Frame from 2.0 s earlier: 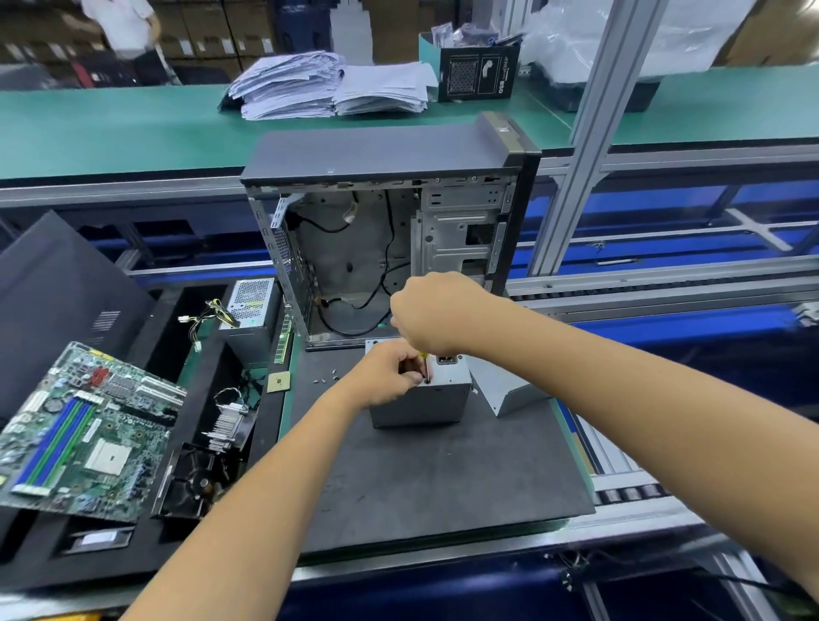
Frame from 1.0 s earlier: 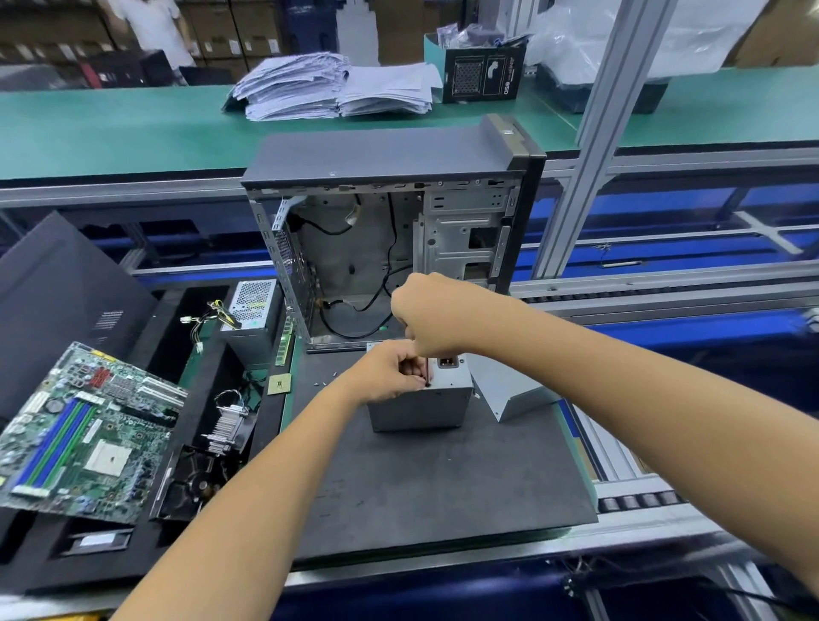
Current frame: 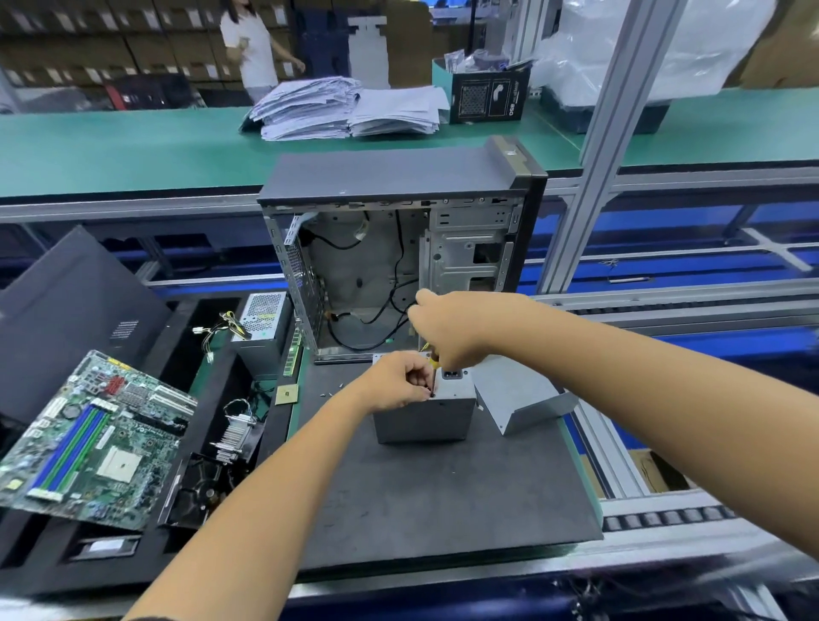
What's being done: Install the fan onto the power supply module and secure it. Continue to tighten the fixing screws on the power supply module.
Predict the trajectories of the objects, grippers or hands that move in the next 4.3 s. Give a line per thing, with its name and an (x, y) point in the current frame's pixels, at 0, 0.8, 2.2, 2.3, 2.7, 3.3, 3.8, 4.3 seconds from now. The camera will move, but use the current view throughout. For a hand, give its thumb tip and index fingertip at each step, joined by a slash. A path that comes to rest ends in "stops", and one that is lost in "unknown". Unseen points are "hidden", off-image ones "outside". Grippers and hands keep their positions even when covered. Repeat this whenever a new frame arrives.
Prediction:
yellow and black screwdriver: (433, 357) (431, 361) (457, 343) (479, 343) (424, 351) (423, 368) (432, 420) (405, 335)
open metal power supply module with fan: (425, 406) (425, 407) (426, 404) (427, 405) (424, 403) (423, 412) (429, 444) (425, 435)
left hand: (422, 395)/(427, 390) (418, 393)/(426, 389) (432, 396)/(435, 381) (435, 398)/(435, 377) (420, 385)/(414, 356) (423, 421)/(416, 389) (429, 478)/(418, 440) (419, 392)/(394, 407)
right hand: (439, 342)/(437, 334) (430, 335)/(430, 335) (426, 310)/(448, 308) (432, 317)/(441, 316) (430, 386)/(425, 357) (432, 412)/(436, 381) (458, 443)/(456, 437) (410, 339)/(415, 345)

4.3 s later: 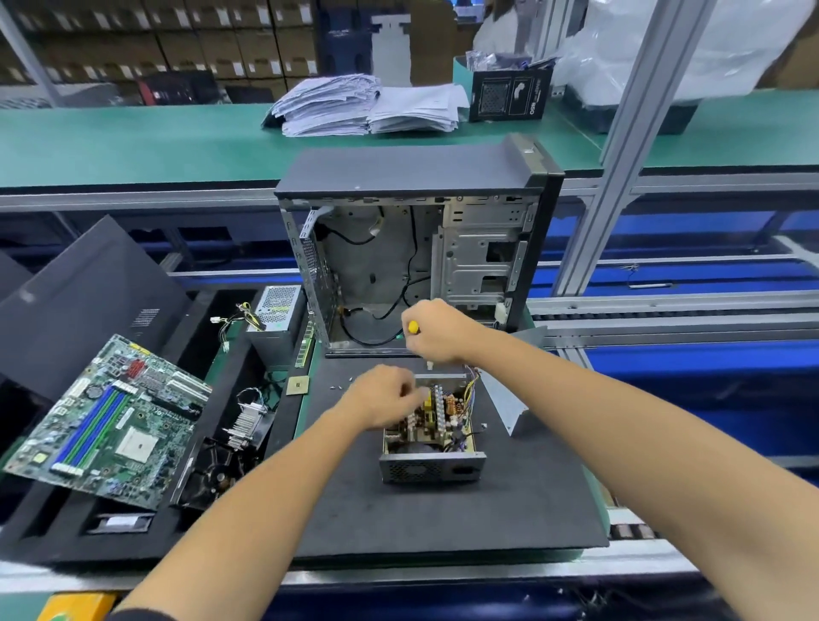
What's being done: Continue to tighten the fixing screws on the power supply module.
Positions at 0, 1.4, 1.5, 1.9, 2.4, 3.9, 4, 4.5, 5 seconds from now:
yellow and black screwdriver: (415, 330) (370, 336) (373, 335) (370, 322) (373, 328) (384, 337) (384, 338) (382, 346) (375, 339)
small silver screw: hidden hidden hidden (371, 360) (371, 366) (377, 377) (376, 378) (376, 385) hidden
left hand: (427, 388)/(401, 402) (361, 383)/(361, 383) (362, 382)/(363, 382) (370, 367)/(372, 361) (364, 372)/(371, 365) (373, 384)/(380, 371) (373, 383)/(379, 370) (374, 390)/(375, 376) (382, 394)/(378, 382)
right hand: (419, 335)/(423, 341) (360, 329)/(366, 328) (363, 326)/(368, 327) (364, 309)/(369, 311) (369, 311)/(373, 316) (382, 320)/(385, 324) (382, 321)/(384, 324) (379, 330)/(382, 334) (364, 350)/(369, 347)

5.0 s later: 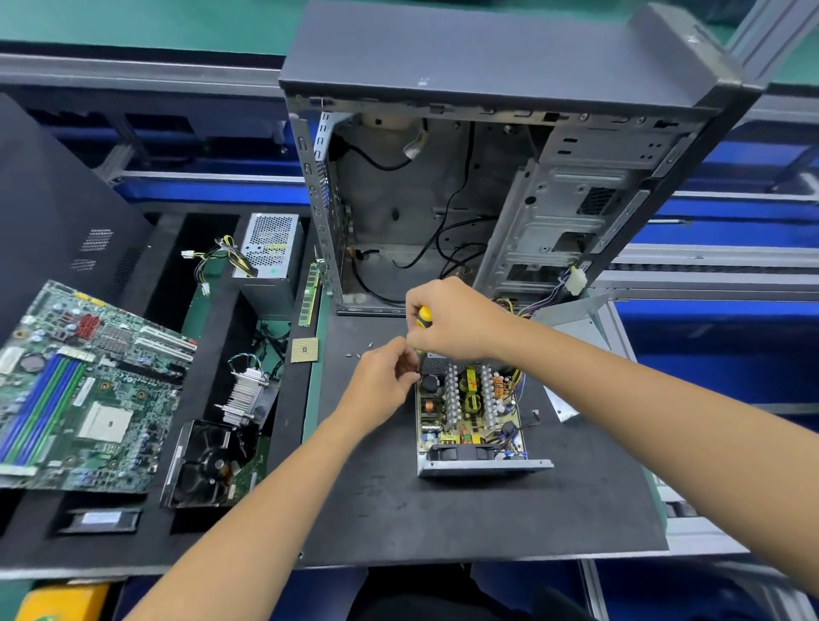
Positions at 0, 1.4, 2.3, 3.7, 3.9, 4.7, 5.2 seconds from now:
yellow and black screwdriver: (424, 320) (423, 333) (420, 329) hidden (418, 353) hidden hidden
left hand: (416, 374)/(415, 363) (412, 378)/(411, 372) (398, 381)/(410, 373) (401, 377)/(408, 374) (409, 379)/(410, 373) (415, 384)/(410, 376) (409, 378)/(412, 373)

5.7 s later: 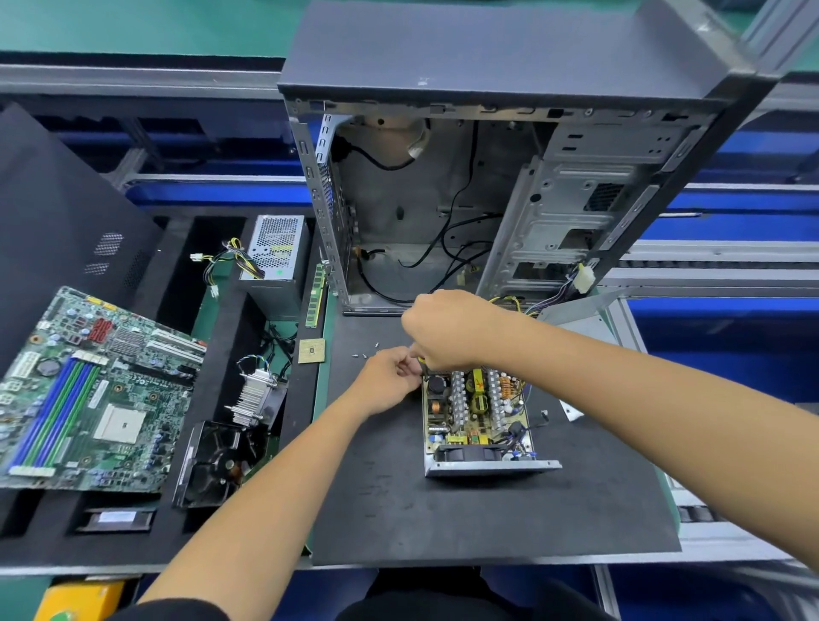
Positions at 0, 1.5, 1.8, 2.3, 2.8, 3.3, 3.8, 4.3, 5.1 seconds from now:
yellow and black screwdriver: (421, 360) (427, 361) (429, 359) (433, 354) (443, 356) (431, 333) (434, 323) (436, 295) (437, 310)
left hand: (417, 376)/(418, 372) (414, 378)/(418, 377) (415, 377)/(416, 377) (423, 375)/(416, 374) (415, 379)/(419, 373) (381, 348)/(397, 352) (400, 353)/(398, 359) (415, 352)/(421, 347) (427, 368)/(421, 370)
right hand: (416, 338)/(434, 330) (425, 343)/(428, 336) (422, 335)/(433, 338) (424, 320)/(453, 321) (430, 321)/(455, 318) (422, 306)/(440, 308) (422, 312)/(444, 314) (404, 290)/(434, 286) (417, 294)/(432, 296)

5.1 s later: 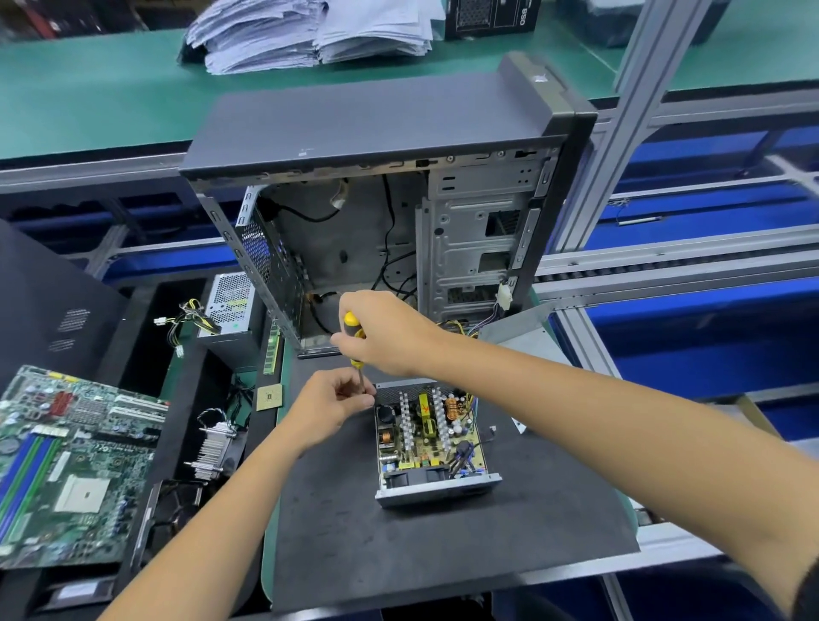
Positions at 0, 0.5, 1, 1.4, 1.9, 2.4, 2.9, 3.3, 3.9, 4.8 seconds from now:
yellow and black screwdriver: (356, 343) (374, 362) (385, 372) (373, 378) (369, 418) (344, 427) (348, 436) (350, 438) (359, 440) hidden
small silver screw: (365, 391) (379, 403) (387, 413) (381, 425) (379, 451) hidden hidden hidden hidden hidden
left hand: (370, 398)/(363, 401) (381, 407)/(384, 410) (387, 414)/(383, 421) (383, 425)/(384, 430) (377, 450)/(379, 444) (371, 471)/(369, 466) (369, 480)/(378, 472) (365, 483)/(375, 472) (376, 484)/(374, 481) (372, 475)/(377, 459)
right hand: (334, 330)/(350, 330) (354, 345)/(370, 344) (364, 357)/(381, 354) (351, 372)/(370, 370) (345, 392)/(360, 393) (323, 426)/(335, 425) (337, 438)/(343, 439) (342, 443)/(348, 445) (345, 452)/(353, 447) (362, 474)/(348, 449)

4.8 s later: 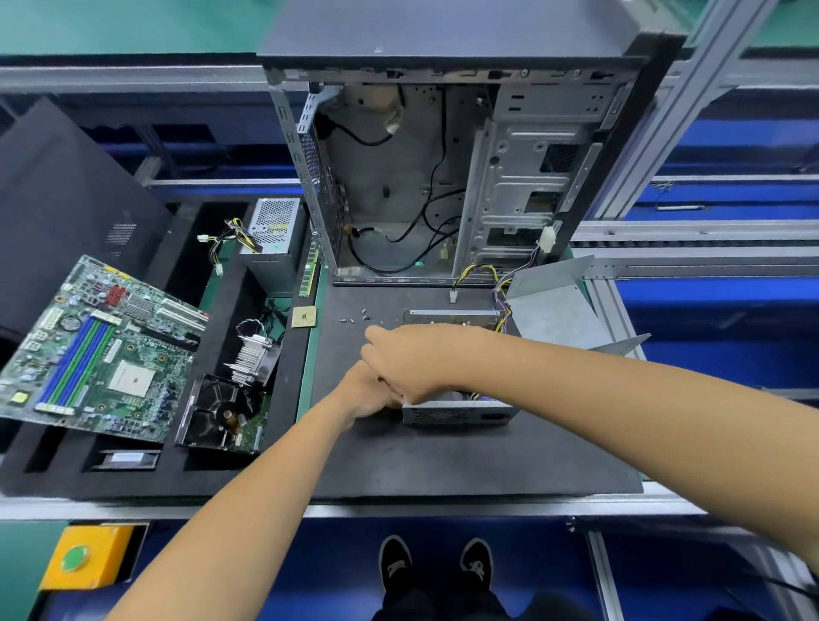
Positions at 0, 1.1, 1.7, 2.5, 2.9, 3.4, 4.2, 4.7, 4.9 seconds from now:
left hand: (398, 393)/(404, 379) (393, 405)/(397, 398) stops
right hand: (396, 380)/(383, 359) (395, 362)/(394, 336) (395, 356)/(396, 340) (396, 341)/(404, 336) (402, 359)/(402, 344) (398, 347)/(405, 343) (405, 370)/(400, 353) (408, 362)/(404, 347) (394, 349)/(406, 342)

